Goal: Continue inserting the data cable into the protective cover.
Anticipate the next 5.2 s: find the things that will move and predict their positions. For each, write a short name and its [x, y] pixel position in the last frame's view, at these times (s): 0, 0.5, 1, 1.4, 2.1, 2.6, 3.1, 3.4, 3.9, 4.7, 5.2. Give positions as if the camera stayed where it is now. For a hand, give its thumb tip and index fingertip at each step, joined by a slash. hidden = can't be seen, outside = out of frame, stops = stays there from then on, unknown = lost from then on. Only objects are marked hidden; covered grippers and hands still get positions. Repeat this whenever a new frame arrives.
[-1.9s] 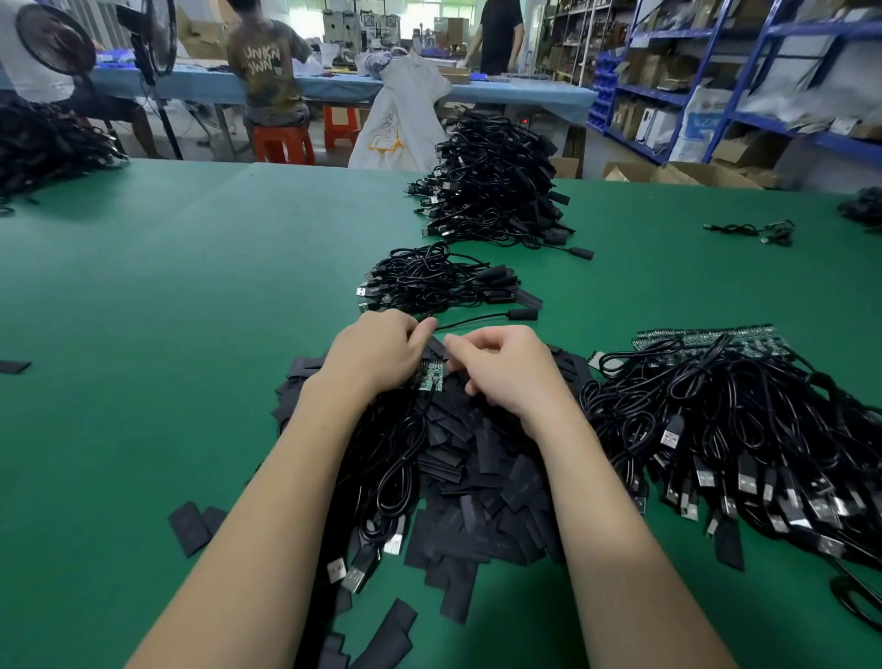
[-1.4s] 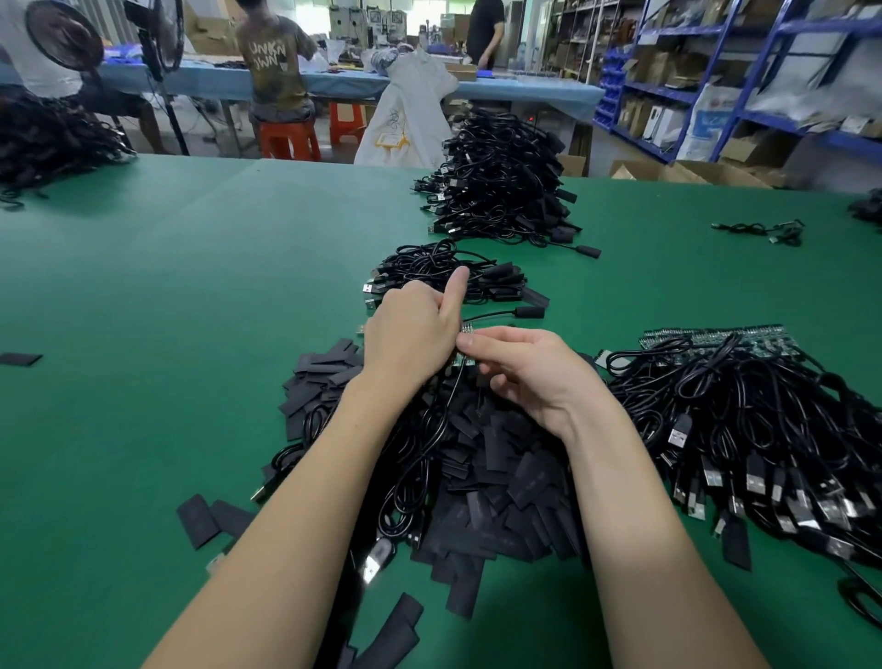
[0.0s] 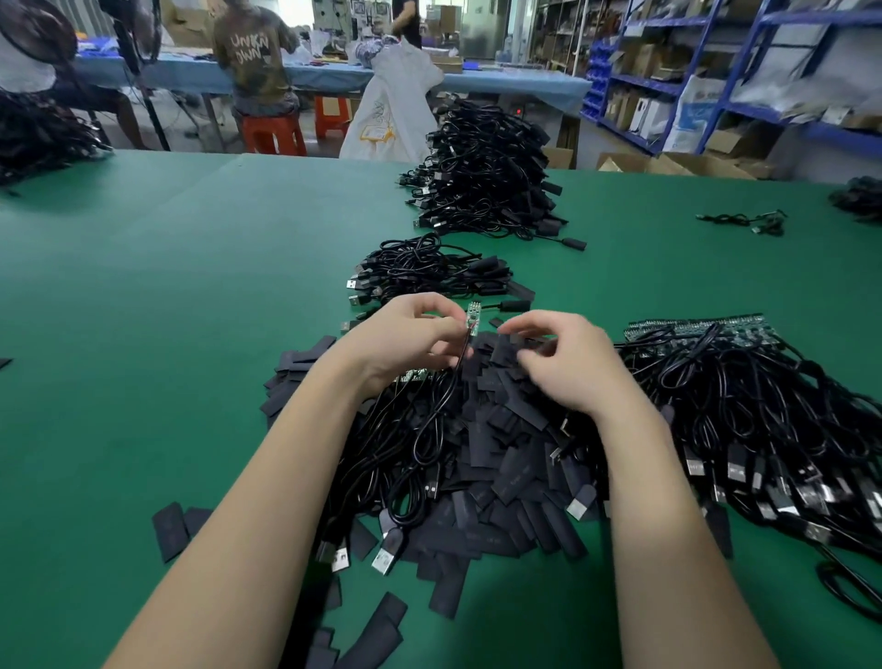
black USB cable with circuit board: [430, 439] [428, 442] [426, 442] [426, 443] [430, 450] [429, 451] [429, 453] [417, 453] [404, 457] [395, 462] [394, 460]
flat black protective sleeve: hidden [518, 355] [513, 343] [514, 338] [500, 338] [500, 333] [516, 316] [529, 298] [524, 308] [516, 316] [524, 308]
left hand: [462, 331]/[465, 327] [464, 320]/[463, 326] [463, 319]/[460, 327] [466, 318]/[463, 329] [496, 342]/[491, 338] [493, 342]/[484, 332] [496, 342]/[488, 331] [501, 346]/[494, 330] [495, 358]/[496, 340] [491, 361]/[490, 335] [495, 360]/[478, 338]
right hand: [525, 351]/[496, 334] [514, 363]/[496, 346] [523, 348]/[511, 334] [516, 341]/[515, 333] [484, 362]/[506, 349] [490, 353]/[497, 332] [504, 329]/[517, 317] [527, 306]/[526, 293] [527, 313]/[519, 297] [516, 324]/[506, 308] [526, 307]/[518, 297]

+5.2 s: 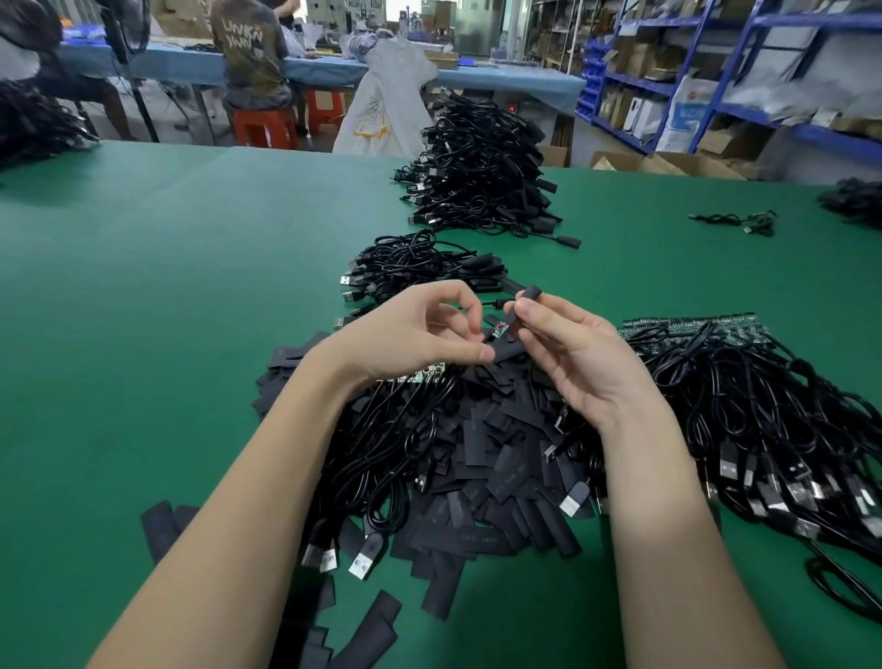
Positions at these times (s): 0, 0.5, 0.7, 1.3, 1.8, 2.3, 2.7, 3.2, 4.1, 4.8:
black USB cable with circuit board: [390, 458] [397, 453] [397, 454] [397, 451] [396, 451] [396, 452] [397, 450] [395, 450] [390, 443] [414, 319]
flat black protective sleeve: [521, 305] [529, 292] [521, 293] [526, 288] [529, 286] [529, 288] [519, 286] [514, 291] [532, 231] [501, 301]
left hand: [492, 358]/[475, 336] [499, 326]/[491, 316] [497, 321]/[490, 314] [502, 315]/[496, 305] [502, 312]/[499, 309] [502, 312]/[497, 310] [497, 317]/[487, 307] [497, 314]/[473, 311] [496, 254]/[499, 266] [474, 302]/[462, 308]
right hand: [523, 305]/[515, 294] [522, 289]/[518, 286] [515, 293]/[510, 288] [523, 286]/[520, 281] [529, 285]/[523, 277] [524, 294]/[517, 283] [512, 292]/[522, 262] [514, 289]/[517, 266] [573, 268]/[563, 266] [550, 280]/[523, 286]

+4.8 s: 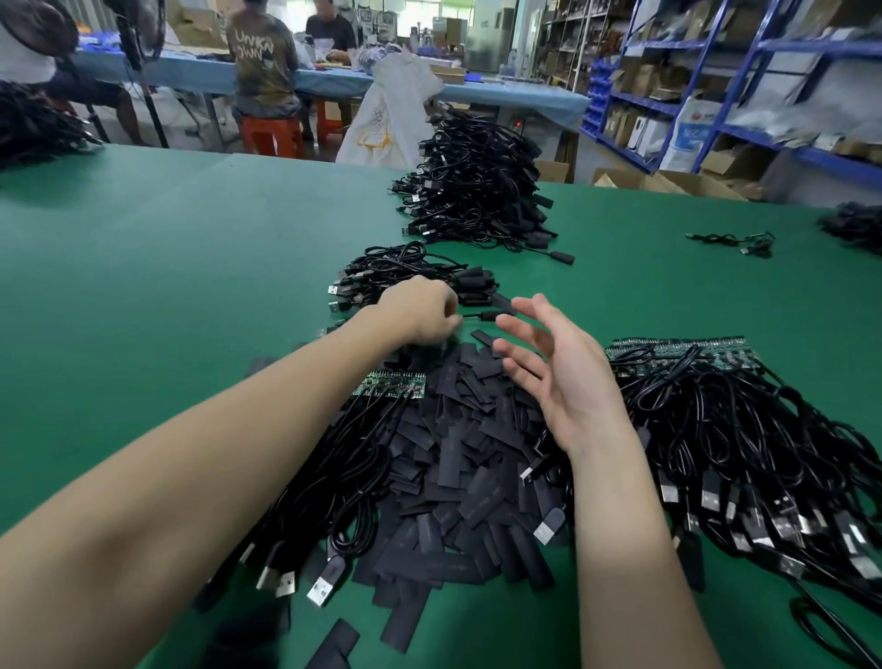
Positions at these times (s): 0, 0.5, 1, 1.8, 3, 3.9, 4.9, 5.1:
black USB cable with circuit board: [400, 331] [403, 308] hidden hidden hidden hidden hidden hidden
black USB cable with circuit board: [361, 497] [361, 497] [362, 475] [355, 479] [389, 455] [388, 464] [380, 466] [378, 464]
flat black protective sleeve: hidden hidden hidden hidden [463, 367] [480, 328] [498, 306] [500, 301]
left hand: [462, 316]/[449, 321] [425, 331]/[409, 354] [422, 296]/[388, 348] [409, 278]/[402, 352] [428, 344]/[424, 340] [453, 350]/[449, 348] [473, 353]/[472, 351] [470, 347]/[470, 347]
right hand: [533, 297]/[506, 302] [441, 343]/[436, 352] [406, 347]/[419, 347] [411, 348]/[411, 346] [451, 382]/[450, 359] [470, 320]/[483, 313] [503, 297]/[497, 290] [495, 305]/[492, 292]

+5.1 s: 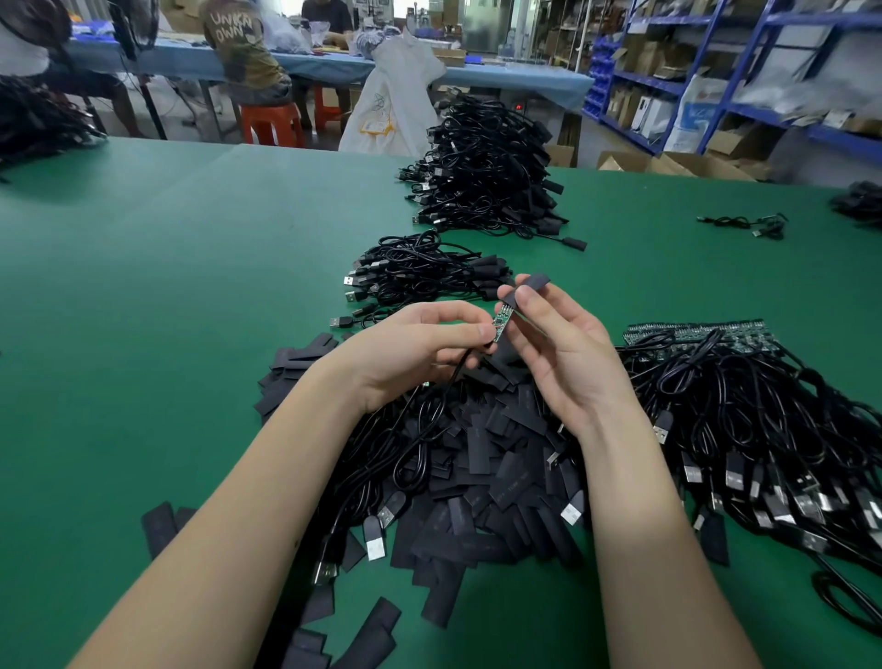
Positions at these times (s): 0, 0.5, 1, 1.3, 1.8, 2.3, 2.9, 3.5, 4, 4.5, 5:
black USB cable with circuit board: [413, 450] [412, 453] [412, 456] [419, 441] [421, 435] [423, 425] [409, 429] [415, 425] stops
flat black protective sleeve: [525, 290] [530, 295] [512, 315] [524, 305] [514, 305] [518, 296] [508, 298] [499, 299] [506, 293] [510, 299] [517, 297]
left hand: [495, 335]/[495, 336] [494, 341]/[493, 340] [490, 344]/[486, 341] [493, 342]/[486, 327] [490, 335]/[486, 318] [496, 326]/[488, 310] [492, 325]/[486, 310] [485, 324]/[471, 302] [488, 315]/[474, 301] [484, 334]/[482, 342] [487, 328]/[485, 338]
right hand: [521, 293]/[517, 280] [521, 297]/[519, 290] [507, 318]/[499, 308] [517, 307]/[514, 298] [507, 306]/[502, 301] [511, 298]/[506, 294] [504, 292]/[506, 286] [498, 294]/[503, 272] [504, 288]/[510, 272] [512, 292]/[518, 277] [552, 268]/[540, 266]

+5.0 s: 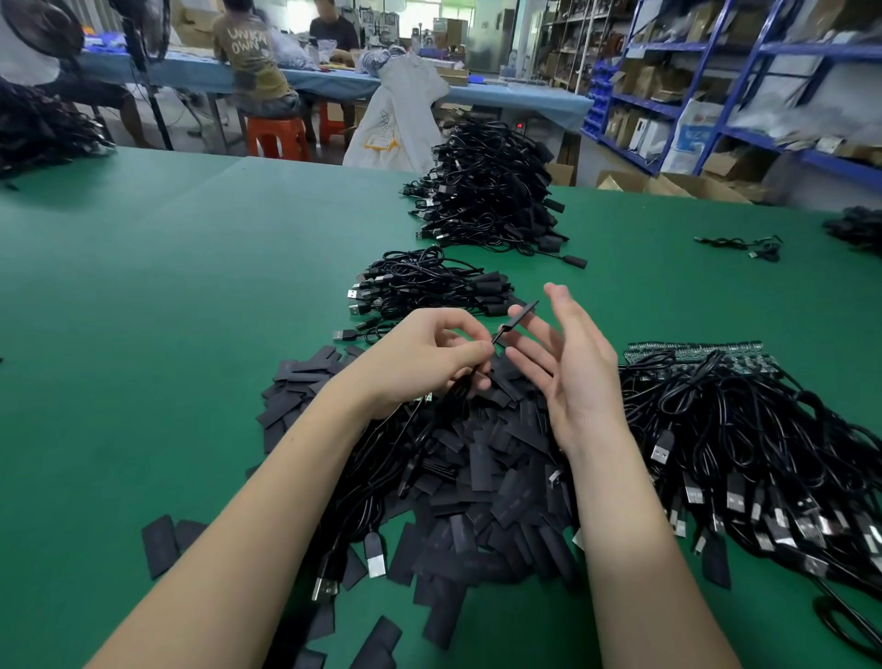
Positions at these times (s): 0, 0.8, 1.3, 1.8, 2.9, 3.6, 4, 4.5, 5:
black USB cable with circuit board: [418, 436] [426, 295] [434, 280] hidden hidden hidden hidden hidden hidden
flat black protective sleeve: [521, 316] [489, 272] [493, 281] hidden hidden hidden hidden hidden hidden
black USB cable with circuit board: hidden [375, 473] [375, 473] [375, 473] [388, 471] [392, 475] [394, 469] [385, 481] [384, 480]
left hand: [490, 345]/[489, 354] [461, 250]/[464, 254] [450, 312]/[434, 328] [428, 339]/[399, 368] [443, 286]/[424, 347] [446, 294]/[433, 357] [426, 284]/[428, 349] [438, 343]/[439, 339] [441, 340]/[440, 339]
right hand: [556, 287]/[543, 284] [568, 304]/[543, 304] [544, 310]/[528, 309] [457, 346]/[454, 351] [432, 358]/[437, 355] [436, 362]/[449, 360] [439, 344]/[445, 342] [447, 392]/[453, 385] [460, 403]/[454, 409]

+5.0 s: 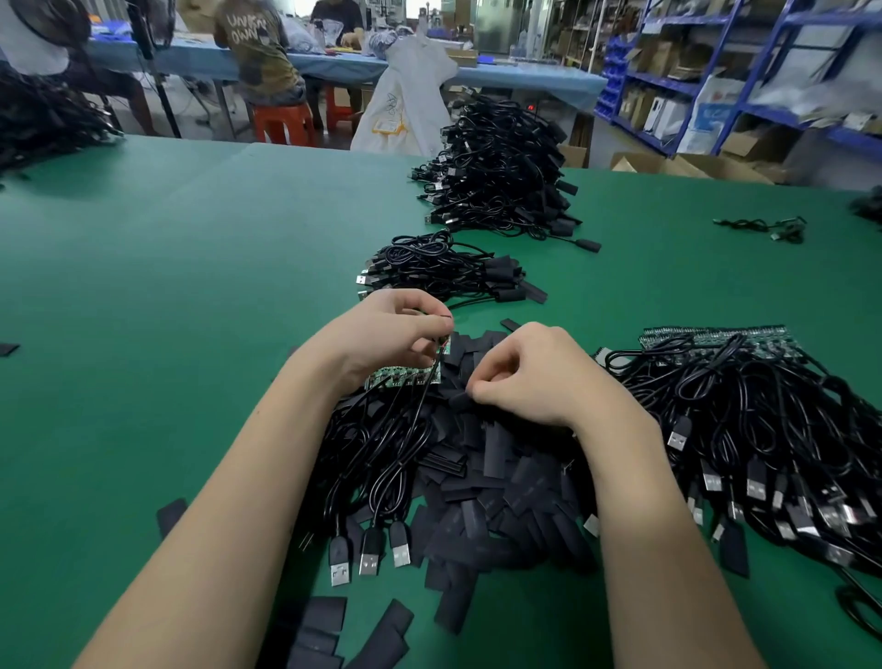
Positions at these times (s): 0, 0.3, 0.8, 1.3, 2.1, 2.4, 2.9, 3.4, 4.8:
black USB cable with circuit board: [394, 466] [395, 467] [401, 466] [402, 467] [400, 468] [400, 469] [401, 468] [400, 469] [414, 436]
flat black protective sleeve: [469, 400] [496, 327] [487, 355] [491, 350] [515, 319] [520, 311] [517, 307] [506, 313] [519, 309]
left hand: [451, 325]/[450, 324] [458, 325]/[457, 324] [480, 333]/[481, 329] [487, 333]/[488, 333] [484, 351]/[485, 336] [484, 361]/[484, 332] [489, 354]/[494, 328] [491, 351]/[495, 320] [494, 342]/[487, 327]
right hand: [471, 389]/[465, 395] [506, 320]/[501, 328] [479, 350]/[483, 346] [481, 356]/[488, 350] [507, 322]/[516, 312] [511, 310]/[524, 299] [515, 306]/[510, 292] [513, 314]/[499, 298] [520, 308]/[517, 302]

